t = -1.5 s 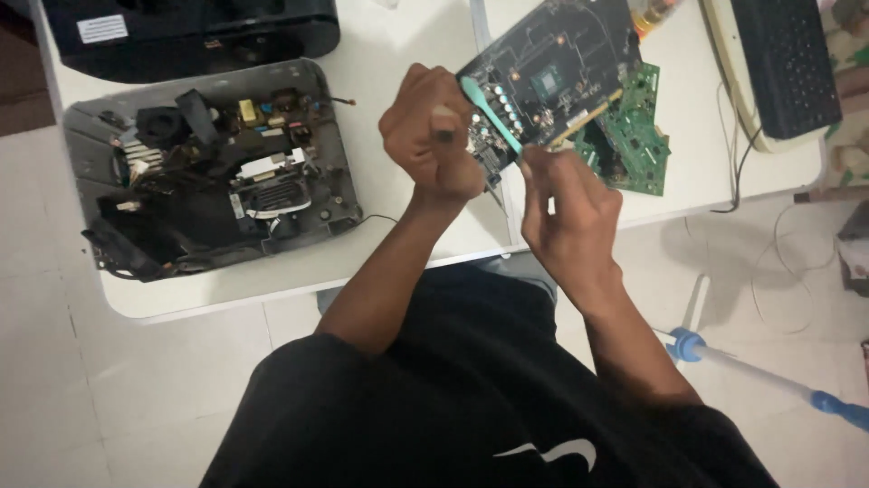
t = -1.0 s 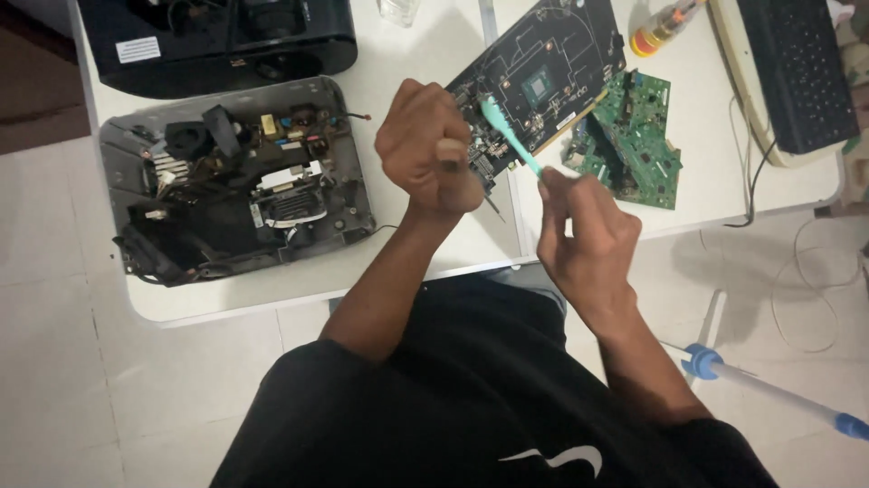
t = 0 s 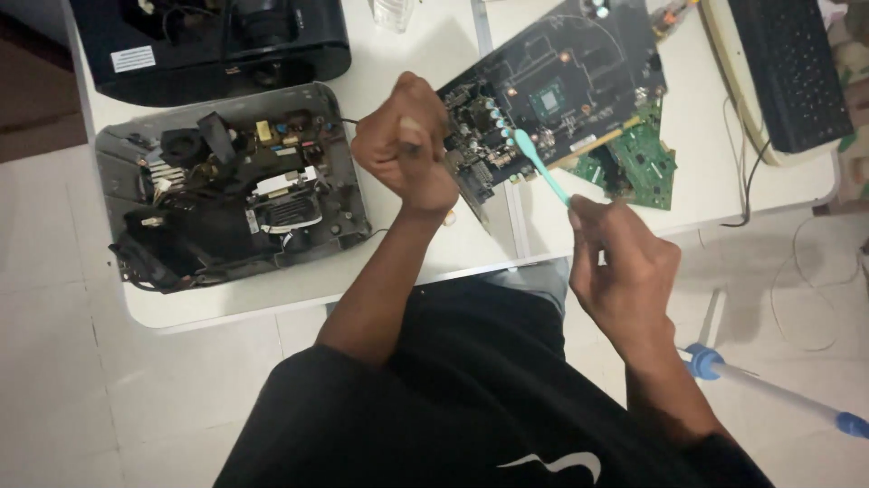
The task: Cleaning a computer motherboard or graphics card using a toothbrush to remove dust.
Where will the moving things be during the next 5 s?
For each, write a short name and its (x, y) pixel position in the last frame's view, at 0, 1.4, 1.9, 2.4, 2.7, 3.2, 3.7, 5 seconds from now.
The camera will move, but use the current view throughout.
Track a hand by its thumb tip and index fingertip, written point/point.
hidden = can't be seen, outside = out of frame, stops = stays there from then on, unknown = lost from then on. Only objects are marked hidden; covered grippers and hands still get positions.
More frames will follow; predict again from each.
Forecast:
black graphics card: (549, 99) (398, 103) (410, 100) (508, 100) (517, 89) (519, 81) (544, 95) (532, 118)
teal toothbrush: (557, 187) (457, 147) (525, 143) (652, 153) (639, 157) (580, 185) (598, 173) (624, 155)
left hand: (413, 124)/(440, 155) (273, 126)/(319, 146) (289, 113)/(335, 149) (366, 92)/(397, 144) (359, 81)/(395, 135) (374, 67)/(410, 127) (420, 90)/(442, 145) (410, 128)/(423, 166)
right hand: (579, 210)/(574, 210) (477, 151)/(480, 161) (529, 143)/(526, 140) (666, 161)/(671, 164) (649, 172)/(647, 183) (598, 191)/(600, 201) (627, 179)/(631, 200) (645, 170)/(652, 181)

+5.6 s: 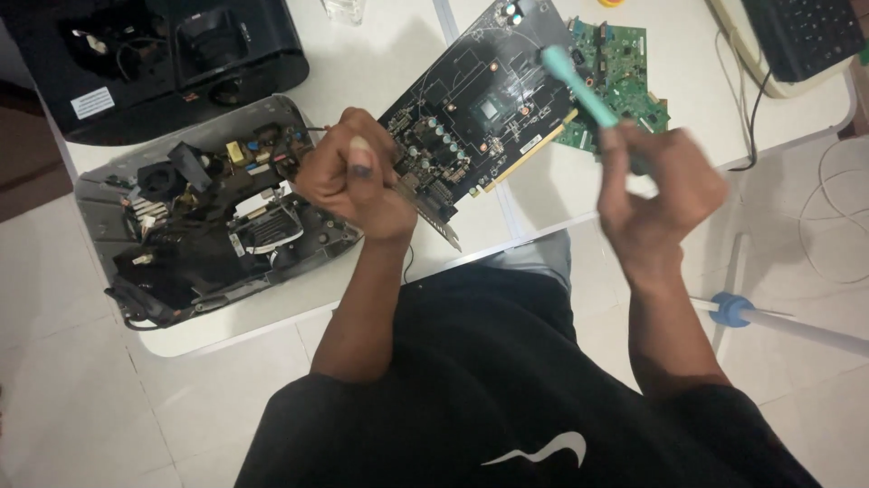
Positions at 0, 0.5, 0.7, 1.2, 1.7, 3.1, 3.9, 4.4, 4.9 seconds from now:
black graphics card: (482, 111) (475, 111) (475, 108) (503, 119) (495, 115) (471, 123) (309, 122) (360, 114) (469, 133)
teal toothbrush: (597, 108) (572, 127) (563, 135) (568, 141) (559, 156) (526, 109) (412, 154) (563, 105) (545, 114)
left hand: (357, 142)/(384, 178) (342, 124)/(379, 170) (351, 119)/(389, 167) (419, 127)/(425, 172) (406, 131)/(414, 168) (384, 136)/(389, 177) (183, 198)/(243, 201) (244, 159)/(301, 184) (370, 155)/(406, 187)
right hand: (604, 131)/(613, 160) (587, 150)/(587, 165) (576, 156)/(578, 166) (574, 163)/(578, 177) (573, 167)/(574, 175) (548, 130)/(554, 135) (432, 146)/(436, 157) (576, 111)/(575, 110) (561, 137)/(557, 131)

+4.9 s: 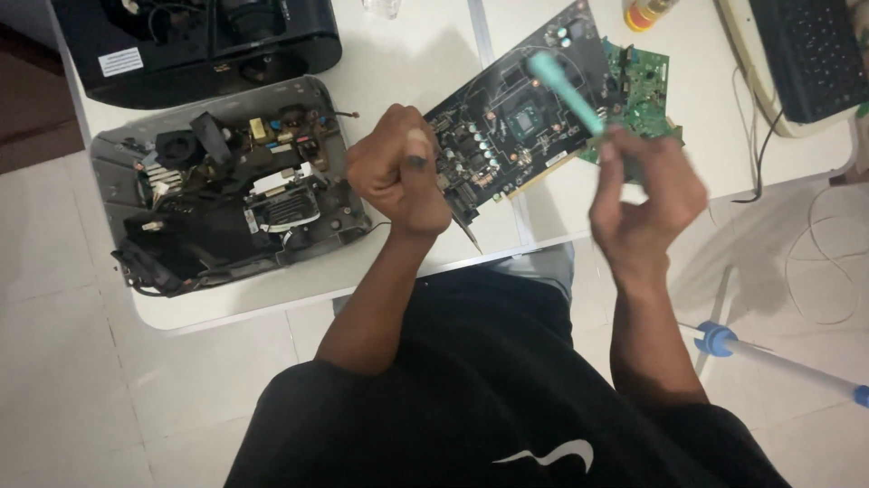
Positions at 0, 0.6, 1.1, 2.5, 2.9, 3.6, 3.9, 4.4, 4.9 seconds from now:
black graphics card: (519, 122) (538, 122) (547, 127) (535, 115) (546, 120) (555, 136) (542, 119) (537, 149) (544, 171)
teal toothbrush: (587, 115) (570, 137) (593, 131) (625, 131) (610, 130) (656, 103) (645, 111) (711, 108) (717, 112)
left hand: (422, 131)/(444, 171) (447, 155)/(462, 185) (459, 190)/(454, 184) (401, 153)/(437, 175) (419, 163)/(442, 180) (421, 168)/(439, 184) (413, 155)/(428, 177) (414, 166)/(411, 181) (444, 164)/(419, 180)
right hand: (600, 139)/(596, 133) (589, 165)/(582, 171) (611, 155)/(605, 156) (641, 152)/(637, 151) (642, 153)/(638, 153) (670, 132)/(672, 131) (658, 141)/(659, 138) (735, 111)/(730, 117) (737, 104)/(747, 108)

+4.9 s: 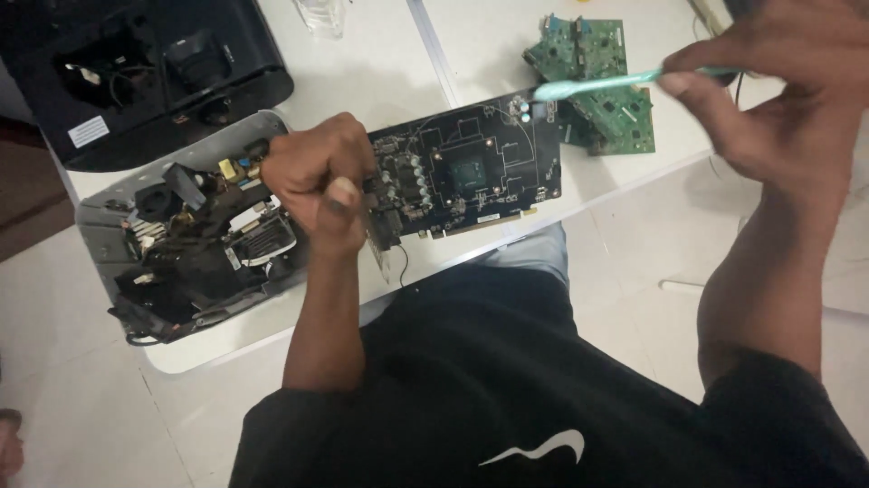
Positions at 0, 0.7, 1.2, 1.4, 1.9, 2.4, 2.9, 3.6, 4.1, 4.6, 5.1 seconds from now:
black graphics card: (459, 171) (466, 171) (461, 161) (460, 160) (457, 148) (437, 127) (472, 131) (449, 139) (452, 159) (430, 142) (419, 131)
teal toothbrush: (635, 79) (573, 94) (604, 94) (605, 82) (546, 99) (535, 106) (536, 96) (550, 97) (596, 70) (580, 106) (573, 97)
left hand: (346, 185)/(349, 199) (356, 194)/(357, 203) (341, 160)/(360, 193) (341, 171)/(354, 200) (357, 204)/(370, 217) (353, 224)/(366, 236) (370, 226)/(387, 234) (317, 196)/(349, 213) (313, 200)/(343, 213) (295, 169)/(332, 203) (279, 178)/(321, 203)
right hand: (651, 67)/(663, 69) (602, 84)/(609, 84) (629, 85)/(635, 87) (632, 77)/(636, 74) (582, 100)/(585, 105) (552, 128)/(559, 120) (557, 127)/(565, 117) (591, 91)/(590, 90) (627, 67)/(627, 65) (609, 107)/(611, 105) (598, 104)/(604, 111)

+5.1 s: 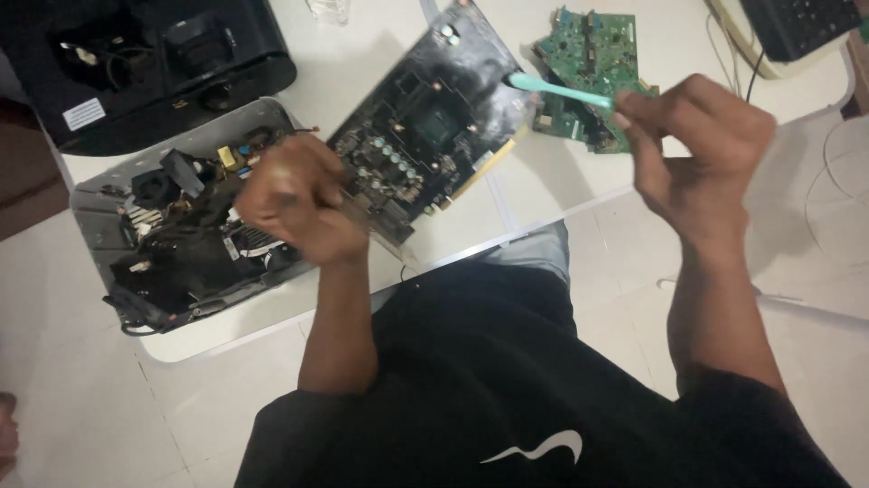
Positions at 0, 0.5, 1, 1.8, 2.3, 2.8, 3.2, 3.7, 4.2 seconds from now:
black graphics card: (429, 129) (414, 108) (422, 101) (272, 116) (290, 140) (295, 123) (398, 95) (404, 96) (430, 106)
teal toothbrush: (587, 98) (582, 112) (548, 120) (471, 118) (406, 147) (507, 93) (548, 79) (552, 93) (552, 96)
left hand: (284, 175)/(325, 201) (262, 169)/(307, 201) (279, 162)/(334, 189) (124, 183)/(208, 188) (156, 184)/(227, 193) (164, 170)/(242, 186) (245, 140)/(303, 169) (261, 146)/(312, 177) (309, 143)/(347, 186)
right hand: (612, 105)/(618, 113) (618, 113)/(610, 126) (592, 120)/(582, 136) (496, 123)/(480, 117) (452, 140)/(439, 152) (524, 102)/(522, 94) (582, 109)/(575, 113) (577, 115)/(573, 132) (577, 127)/(563, 133)

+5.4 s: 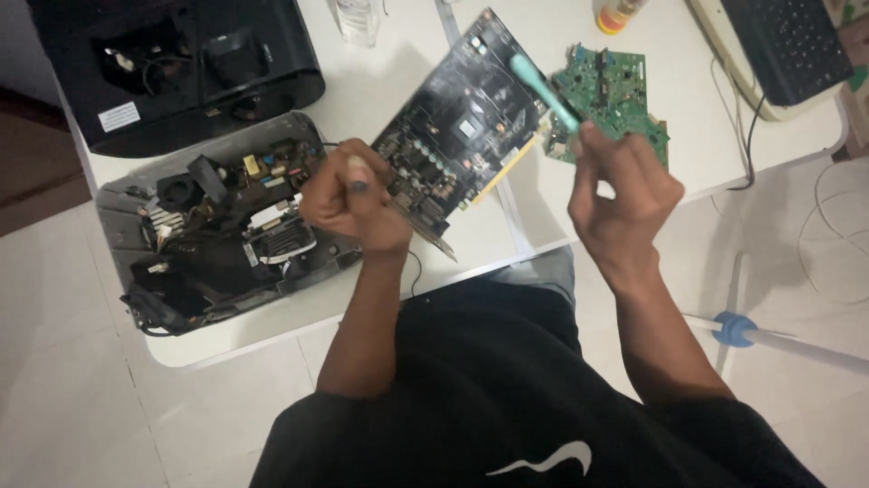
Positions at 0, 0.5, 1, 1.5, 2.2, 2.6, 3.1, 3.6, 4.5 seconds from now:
black graphics card: (462, 129) (464, 132) (485, 137) (484, 140) (470, 133) (454, 126) (450, 129) (461, 124) (464, 122)
teal toothbrush: (562, 111) (522, 127) (523, 123) (540, 108) (556, 150) (563, 162) (549, 179) (519, 205) (531, 211)
left hand: (348, 156)/(385, 206) (356, 148)/(389, 198) (411, 169)/(415, 198) (408, 176)/(415, 205) (346, 159)/(385, 200) (317, 160)/(356, 203) (300, 156)/(344, 199) (336, 140)/(381, 182) (341, 139)/(377, 173)
right hand: (587, 133)/(580, 131) (551, 156)/(545, 163) (544, 151)/(540, 166) (553, 145)/(546, 158) (571, 164)/(564, 177) (602, 168)/(592, 180) (577, 184)/(578, 209) (553, 209)/(559, 235) (563, 209)/(565, 226)

